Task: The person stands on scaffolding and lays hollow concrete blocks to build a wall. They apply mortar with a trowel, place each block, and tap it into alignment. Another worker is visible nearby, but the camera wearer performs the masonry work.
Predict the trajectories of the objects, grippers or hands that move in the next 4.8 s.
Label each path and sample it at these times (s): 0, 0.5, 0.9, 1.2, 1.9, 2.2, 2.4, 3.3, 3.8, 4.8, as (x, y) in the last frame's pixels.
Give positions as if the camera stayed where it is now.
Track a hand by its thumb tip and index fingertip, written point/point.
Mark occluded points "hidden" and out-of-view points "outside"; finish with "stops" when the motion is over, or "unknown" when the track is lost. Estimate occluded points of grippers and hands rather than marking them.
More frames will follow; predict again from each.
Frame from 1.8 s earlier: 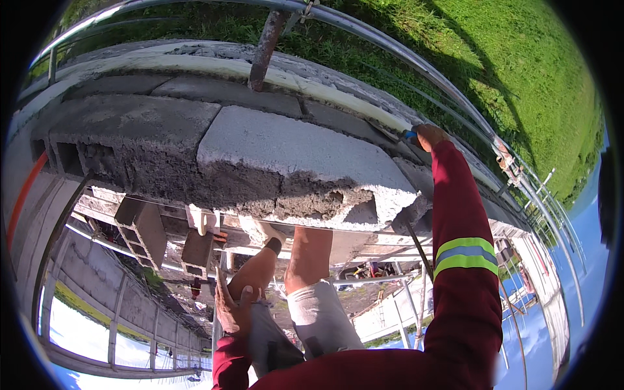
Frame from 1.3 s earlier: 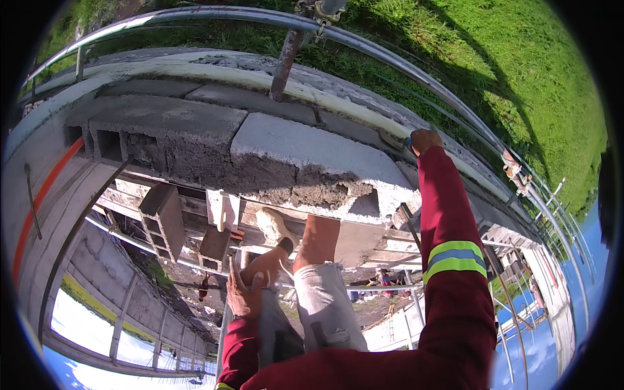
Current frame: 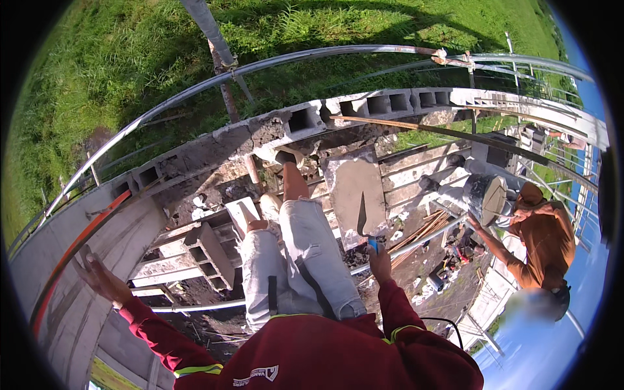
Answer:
masonry trowel with blue handle: (364, 222) (364, 233) (367, 229) (352, 235) (352, 248) (348, 257) (352, 250) (348, 206) (344, 191) (365, 249)
left hand: (90, 257)/(74, 254) (189, 259)/(166, 254) (296, 281)/(272, 264) (245, 287)/(226, 279) (234, 276)/(226, 268) (238, 261)/(229, 251) (250, 243)/(242, 232) (292, 193)/(287, 180) (327, 210)/(327, 199) (321, 174)/(323, 164)
right hand: (368, 245)/(373, 246) (372, 256)/(374, 259) (375, 253)/(375, 257) (364, 255)/(365, 259) (357, 269)/(358, 272) (352, 278)/(353, 281) (357, 270)/(356, 276) (345, 222)/(347, 224) (340, 200)/(341, 203) (355, 248)/(353, 252)

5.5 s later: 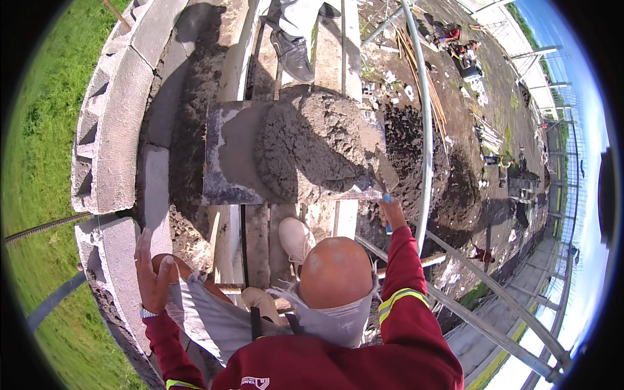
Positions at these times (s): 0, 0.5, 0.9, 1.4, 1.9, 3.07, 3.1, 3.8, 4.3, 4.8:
masonry trowel with blue handle: (387, 182) (353, 167) (363, 146) (135, 211) (71, 235) (355, 181) (359, 180) (121, 259) (85, 246) (121, 227)
left hand: (172, 254)/(152, 228) (178, 254)/(154, 233) (172, 254)/(151, 235) (167, 298)/(156, 286) (177, 296)/(162, 284) (188, 287)/(161, 263) (190, 289)/(161, 264) (247, 372)/(217, 360) (327, 380)/(296, 376) (344, 372)/(313, 371)
right hand: (377, 197)/(379, 202) (352, 189)/(354, 191) (387, 175)/(392, 170) (170, 209)/(171, 192) (90, 201)/(78, 202) (356, 212)/(361, 212) (361, 212)/(366, 211) (137, 266)/(159, 262) (93, 224)/(82, 215) (151, 242)/(151, 212)

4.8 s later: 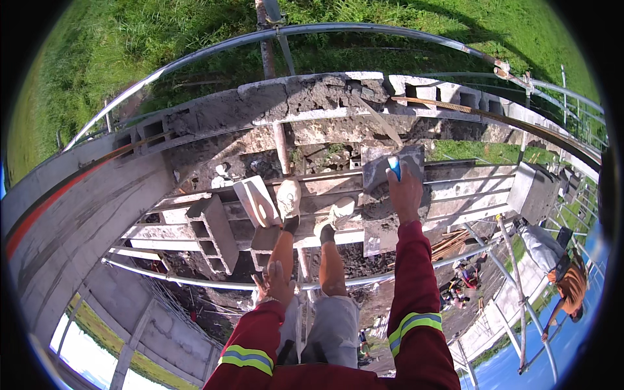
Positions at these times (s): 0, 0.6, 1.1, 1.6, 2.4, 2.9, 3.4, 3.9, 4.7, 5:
masonry trowel with blue handle: (385, 132) (343, 115) (383, 136) (377, 233) (389, 254) (391, 231) (421, 261) (302, 153) (191, 117) (179, 126)
left hand: (292, 283)/(276, 262) (285, 279)/(271, 257) (281, 276)/(269, 253) (275, 262)/(267, 235) (310, 239)/(302, 203) (305, 241)/(295, 203) (306, 254)/(289, 225) (308, 280)/(284, 260) (313, 280)/(289, 267) (312, 281)/(289, 267)
right hand: (389, 173)/(400, 168) (322, 151)/(332, 151) (368, 166)/(372, 160) (361, 252)/(363, 252) (373, 260)/(375, 261) (379, 234)/(380, 236) (408, 283)/(412, 283) (330, 184)/(334, 183) (206, 142)/(215, 131) (194, 149)/(201, 136)

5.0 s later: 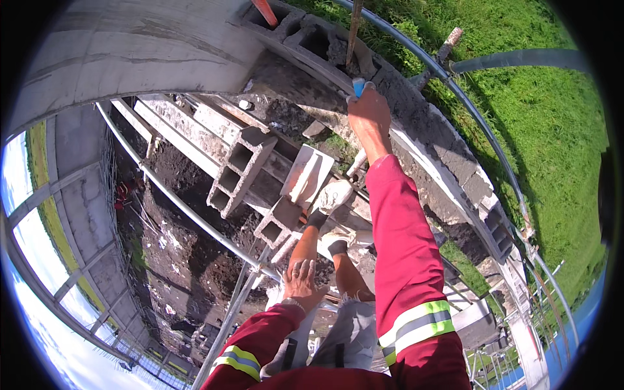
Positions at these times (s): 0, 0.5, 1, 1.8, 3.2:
masonry trowel with blue handle: (362, 68) (356, 76) (394, 202) (376, 258) (445, 214)
left hand: (327, 287)/(310, 261) (322, 289)/(309, 262) (316, 285)/(306, 256) (338, 265)/(347, 228) (329, 287)/(313, 259)
right hand: (354, 100)/(368, 98) (340, 109)/(351, 109) (369, 239)/(384, 234) (374, 254)/(371, 255) (438, 245)/(435, 244)

